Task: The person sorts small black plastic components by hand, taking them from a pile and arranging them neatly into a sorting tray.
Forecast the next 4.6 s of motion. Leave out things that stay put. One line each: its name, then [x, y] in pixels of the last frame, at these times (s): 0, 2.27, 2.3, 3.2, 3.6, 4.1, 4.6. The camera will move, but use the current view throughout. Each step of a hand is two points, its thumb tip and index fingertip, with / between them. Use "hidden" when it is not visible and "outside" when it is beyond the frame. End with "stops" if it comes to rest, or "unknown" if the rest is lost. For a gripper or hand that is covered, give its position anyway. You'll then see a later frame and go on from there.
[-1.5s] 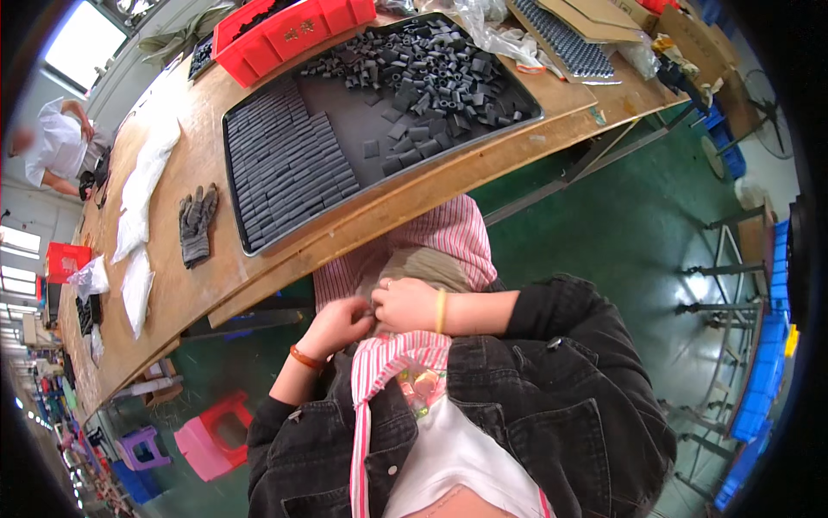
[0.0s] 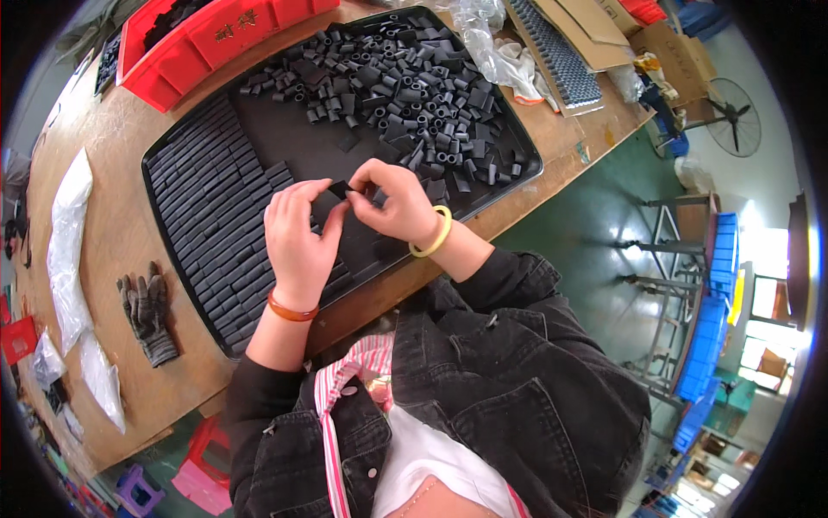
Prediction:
black rubber sleeve: [339, 190] [332, 201] [333, 201] [329, 203] [326, 205] [349, 187] [342, 198]
small dark gray tube core: hidden [419, 90] [419, 90] [345, 202] [335, 199] hidden hidden
right hand: [349, 197]/[354, 188] [421, 88]/[428, 90] [426, 81]/[432, 88] [352, 194]/[342, 192] [341, 199]/[348, 190] [362, 184]/[361, 186] [355, 196]/[355, 194]

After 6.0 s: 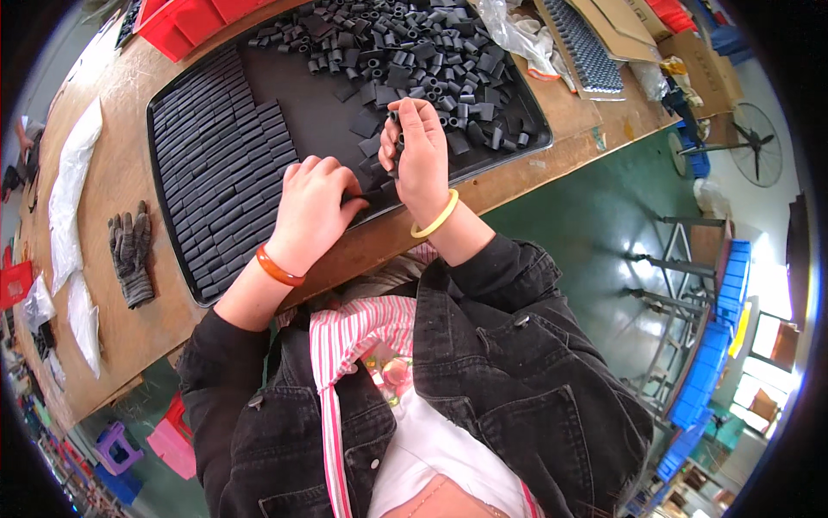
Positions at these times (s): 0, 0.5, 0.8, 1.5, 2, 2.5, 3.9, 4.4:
black rubber sleeve: [367, 201] [348, 145] [342, 143] [332, 151] [335, 152] [328, 149] hidden hidden
left hand: [358, 202]/[349, 193] [334, 158]/[327, 155] [337, 153]/[330, 139] [336, 162]/[336, 145] [342, 164]/[339, 145] [330, 162]/[330, 142] [341, 149]/[335, 137] [338, 163]/[340, 133]
right hand: [406, 103]/[392, 109] [362, 149]/[367, 149] [354, 149]/[359, 150] [359, 143]/[358, 135] [347, 154]/[356, 145] [348, 152]/[353, 146] [389, 117]/[374, 116] [354, 146]/[358, 149]

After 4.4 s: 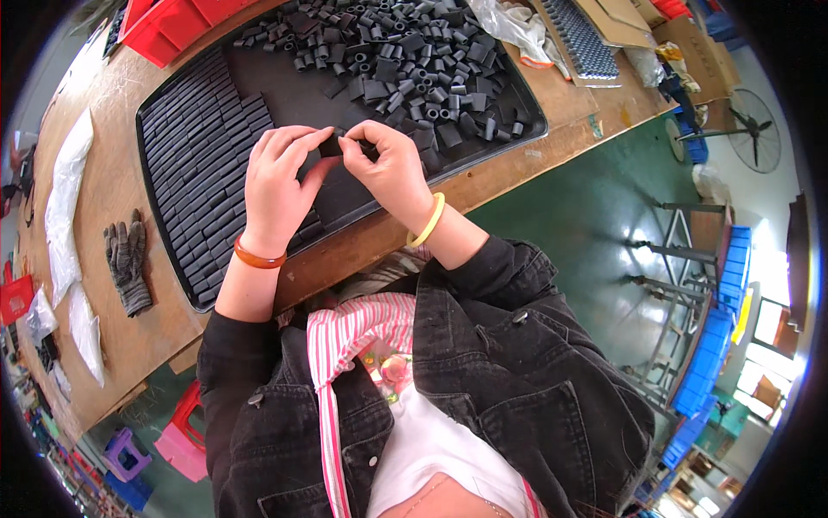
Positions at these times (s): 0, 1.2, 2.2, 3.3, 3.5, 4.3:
black rubber sleeve: [331, 144] [323, 149] [249, 91] stops
black rubber sleeve: hidden hidden hidden hidden [362, 162] [333, 128]
left hand: [327, 161]/[327, 131] [328, 163]/[324, 146] [253, 97]/[248, 88] [350, 165]/[345, 146] [359, 168]/[351, 153] [321, 131]/[322, 118]
right hand: [342, 143]/[347, 146] [337, 143]/[330, 133] [357, 130]/[362, 129] [368, 126]/[368, 116] [373, 124]/[374, 116] [357, 126]/[354, 121]

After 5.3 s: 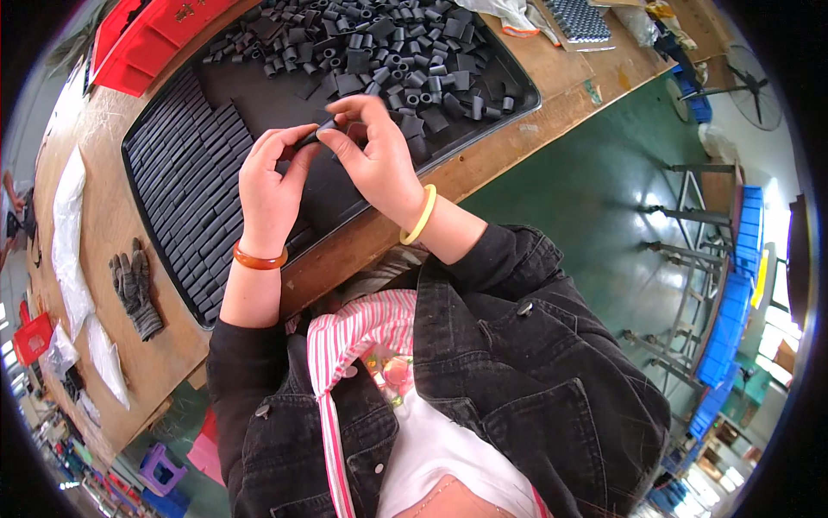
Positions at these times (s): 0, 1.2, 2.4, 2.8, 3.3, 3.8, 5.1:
black rubber sleeve: [305, 139] [306, 137] [213, 103] [222, 102] stops
black rubber sleeve: hidden hidden hidden hidden [352, 152] hidden [286, 154]
left hand: [314, 147]/[313, 128] [313, 151]/[312, 122] [208, 127]/[216, 105] [208, 129]/[221, 95] [283, 157]/[291, 129] [313, 171]/[305, 137] [296, 167]/[288, 143]
right hand: [322, 133]/[334, 119] [318, 141]/[326, 137] [318, 155]/[319, 154] [333, 138]/[326, 146] [363, 160]/[364, 138] [328, 152]/[325, 150] [305, 130]/[312, 115]

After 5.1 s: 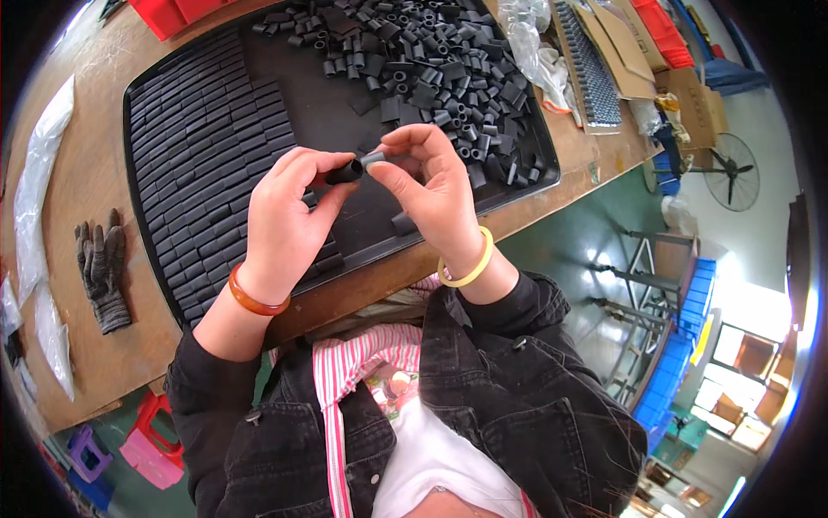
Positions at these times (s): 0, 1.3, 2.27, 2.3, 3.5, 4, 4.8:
black rubber sleeve: [343, 172] [310, 154] [262, 77] stops
left hand: [347, 188]/[348, 161] [306, 163]/[311, 139] [284, 133]/[302, 110] [308, 151]/[323, 130] [341, 189]/[370, 152] [364, 177]/[380, 151] [364, 183]/[386, 165]
right hand: [376, 155]/[383, 140] [422, 136]/[415, 138] [450, 130]/[436, 136] [449, 128]/[435, 134] [417, 171]/[404, 171] [419, 178]/[410, 192] [397, 220]/[407, 205]

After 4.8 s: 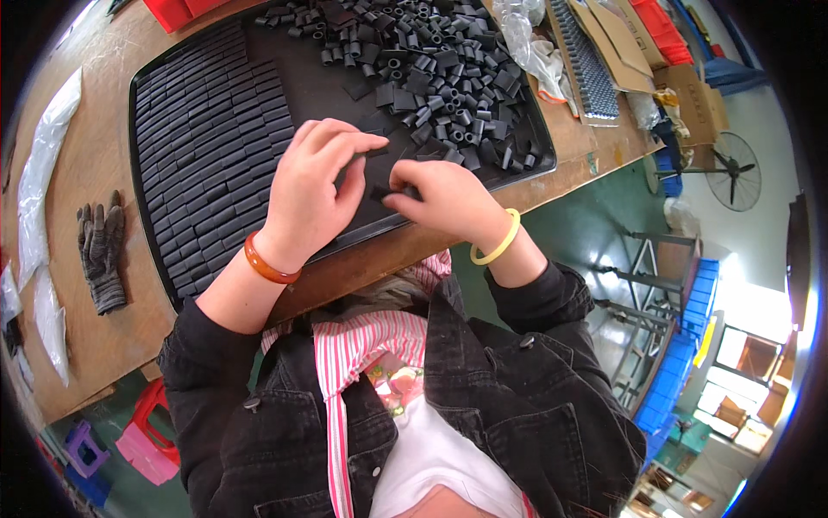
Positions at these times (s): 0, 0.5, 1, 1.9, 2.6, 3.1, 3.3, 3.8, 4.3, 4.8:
black rubber sleeve: [384, 194] [380, 169] [365, 150] [368, 150] [325, 121] [246, 53] hidden hidden hidden hidden
small dark gray tube core: hidden hidden [409, 138] [380, 147] hidden hidden hidden hidden hidden hidden
left hand: [356, 161]/[377, 142] [373, 184]/[381, 156] [365, 164]/[368, 145] [362, 166]/[370, 140] [318, 140]/[317, 120] [236, 66]/[247, 51] [236, 69]/[253, 46] [355, 144]/[361, 123] [358, 137]/[364, 110] [356, 166]/[376, 136]
right hand: [390, 203]/[401, 188] [394, 168]/[392, 169] [413, 140]/[400, 136] [379, 165]/[394, 148] [390, 154]/[396, 150] [383, 161]/[388, 155] [396, 156]/[398, 147] [407, 142]/[408, 140] [401, 139]/[401, 135] [383, 159]/[387, 154]

